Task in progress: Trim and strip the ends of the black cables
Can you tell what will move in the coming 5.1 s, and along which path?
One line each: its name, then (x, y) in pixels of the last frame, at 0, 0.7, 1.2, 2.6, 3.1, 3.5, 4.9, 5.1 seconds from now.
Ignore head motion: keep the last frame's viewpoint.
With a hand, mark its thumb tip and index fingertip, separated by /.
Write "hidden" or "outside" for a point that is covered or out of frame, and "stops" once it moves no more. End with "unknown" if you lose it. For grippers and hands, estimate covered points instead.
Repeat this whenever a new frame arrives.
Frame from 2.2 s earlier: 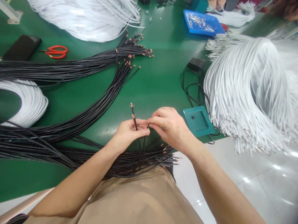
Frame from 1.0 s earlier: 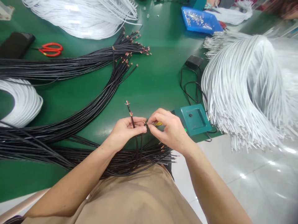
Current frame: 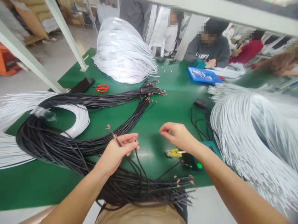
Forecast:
red-handled scissors: (101, 88) (99, 84) (112, 86) (165, 183) (167, 184) (166, 181) (161, 128) (161, 128)
pair of black cables: (129, 156) (112, 139) (110, 141) (152, 175) (156, 178) (156, 176) (158, 163) (175, 171)
left hand: (139, 143)/(138, 136) (123, 136)/(129, 137) (122, 136)/(126, 136) (166, 177)/(163, 163) (168, 179)/(166, 166) (168, 176)/(165, 164) (164, 162)/(162, 145) (173, 165)/(171, 154)
right hand: (163, 132)/(161, 135) (103, 89)/(101, 87) (115, 86)/(117, 87) (168, 181)/(169, 181) (172, 182)/(172, 183) (173, 181)/(173, 185) (173, 153)/(170, 158) (214, 180)/(203, 194)

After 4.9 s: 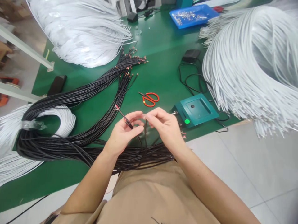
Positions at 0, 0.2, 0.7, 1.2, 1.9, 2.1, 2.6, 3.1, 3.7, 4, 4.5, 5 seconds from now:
pair of black cables: (137, 130) (149, 131) (157, 129) (156, 125) (155, 129) (154, 129) (152, 130) (150, 131) (148, 130) stops
left hand: (144, 127)/(141, 113) (152, 127)/(151, 117) (161, 131)/(157, 116) (155, 116)/(154, 112) (153, 119)/(153, 108) (153, 121)/(154, 108) (151, 122)/(152, 112) (150, 122)/(152, 115) (147, 122)/(146, 115) (146, 121)/(144, 116) (146, 122)/(144, 117) (147, 123)/(149, 113)
right hand: (147, 116)/(148, 122) (182, 126)/(175, 142) (162, 127)/(160, 127) (157, 126)/(156, 129) (159, 113)/(155, 119) (155, 114)/(155, 121) (156, 116)/(151, 119) (152, 118)/(150, 118) (150, 118)/(149, 119) (149, 116)/(147, 119) (149, 118)/(147, 119) (151, 121)/(151, 123)

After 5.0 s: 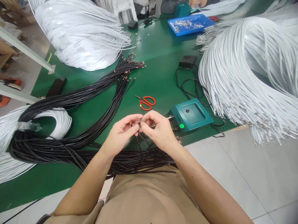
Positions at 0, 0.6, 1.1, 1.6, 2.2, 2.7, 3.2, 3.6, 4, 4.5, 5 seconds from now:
red-handled scissors: (146, 102) (144, 102) (147, 103) (142, 120) (143, 121) (147, 118) (149, 104) stops
pair of black cables: (140, 134) (129, 129) (123, 127) (123, 127) (122, 127) (122, 128) (125, 127) (131, 132) (145, 139) (148, 139) (149, 139)
left hand: (140, 126)/(142, 117) (127, 120)/(128, 113) (121, 116)/(124, 111) (120, 116)/(124, 111) (121, 117)/(125, 113) (121, 117)/(125, 112) (125, 118)/(125, 112) (132, 122)/(131, 118) (149, 129)/(146, 125) (152, 127)/(148, 123) (153, 128)/(150, 124)
right hand: (144, 124)/(144, 126) (146, 104)/(146, 103) (150, 106)/(147, 101) (136, 120)/(140, 118) (138, 119)/(142, 119) (139, 113)/(147, 115) (134, 108)/(132, 110) (139, 115)/(138, 117) (160, 120)/(159, 122) (166, 119)/(162, 124) (164, 117)/(163, 112)

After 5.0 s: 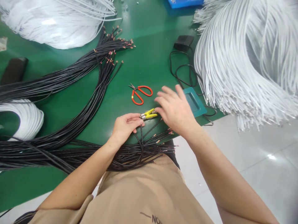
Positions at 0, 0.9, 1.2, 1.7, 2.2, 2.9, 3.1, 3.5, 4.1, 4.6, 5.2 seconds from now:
pair of black cables: (140, 132) (136, 133) (136, 133) (138, 132) (139, 134) (140, 133) (144, 136) (145, 154) (143, 143) hidden hidden
bunch of black cables: (93, 105) (93, 105) (93, 105) (93, 105) (93, 105) (93, 105) (93, 105) (93, 105) (93, 105) (93, 105) (93, 93)
left hand: (144, 120)/(141, 116) (138, 122)/(136, 117) (139, 122)/(135, 117) (141, 119)/(138, 115) (145, 122)/(140, 118) (141, 124)/(138, 116) (139, 117)/(141, 112) (111, 103)/(138, 105) (139, 133)/(136, 115) (102, 102)/(90, 86) (102, 96)/(101, 92)
right hand: (156, 108)/(156, 102) (138, 116)/(139, 120) (138, 116)/(138, 120) (155, 112)/(154, 115) (157, 111)/(154, 114) (142, 120)/(141, 121) (144, 122)/(145, 125) (150, 134)/(150, 146) (144, 151)/(148, 154) (131, 156)/(133, 148) (127, 157)/(130, 153)

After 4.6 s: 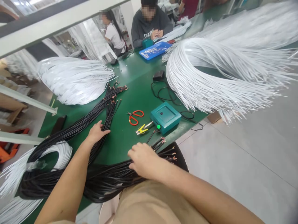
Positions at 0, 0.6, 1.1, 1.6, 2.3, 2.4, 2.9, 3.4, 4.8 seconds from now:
bunch of black cables: (104, 129) (102, 124) (81, 102) (112, 134) (118, 135) (117, 134) (116, 133) (117, 134) (127, 140)
left hand: (109, 130)/(100, 121) (109, 125)/(108, 123) (103, 113)/(105, 111) (123, 128)/(124, 128) (129, 131)/(129, 130) (128, 130)/(128, 129) (129, 131)/(125, 132) (131, 133)/(127, 132) (138, 135)/(137, 132)
right hand: (130, 164)/(132, 158) (129, 170)/(131, 166) (125, 169)/(128, 163) (128, 153)/(127, 155) (131, 140)/(134, 146) (132, 143)/(135, 148) (134, 142)/(135, 146) (130, 128)/(131, 130) (144, 123)/(142, 123)

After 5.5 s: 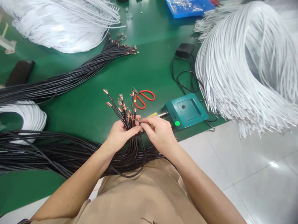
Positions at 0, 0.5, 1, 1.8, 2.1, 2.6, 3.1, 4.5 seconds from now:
left hand: (142, 127)/(140, 118) (140, 129)/(141, 119) (141, 130)/(139, 122) (139, 131)/(139, 121) (140, 132)/(138, 124) (136, 122)/(130, 120) (141, 127)/(131, 124) (142, 133)/(136, 126)
right hand: (144, 123)/(140, 125) (139, 124)/(143, 125) (157, 124)/(154, 128) (154, 146)/(159, 166) (137, 133)/(144, 137) (138, 149)/(144, 156) (137, 123)/(138, 123) (139, 123)/(142, 125)

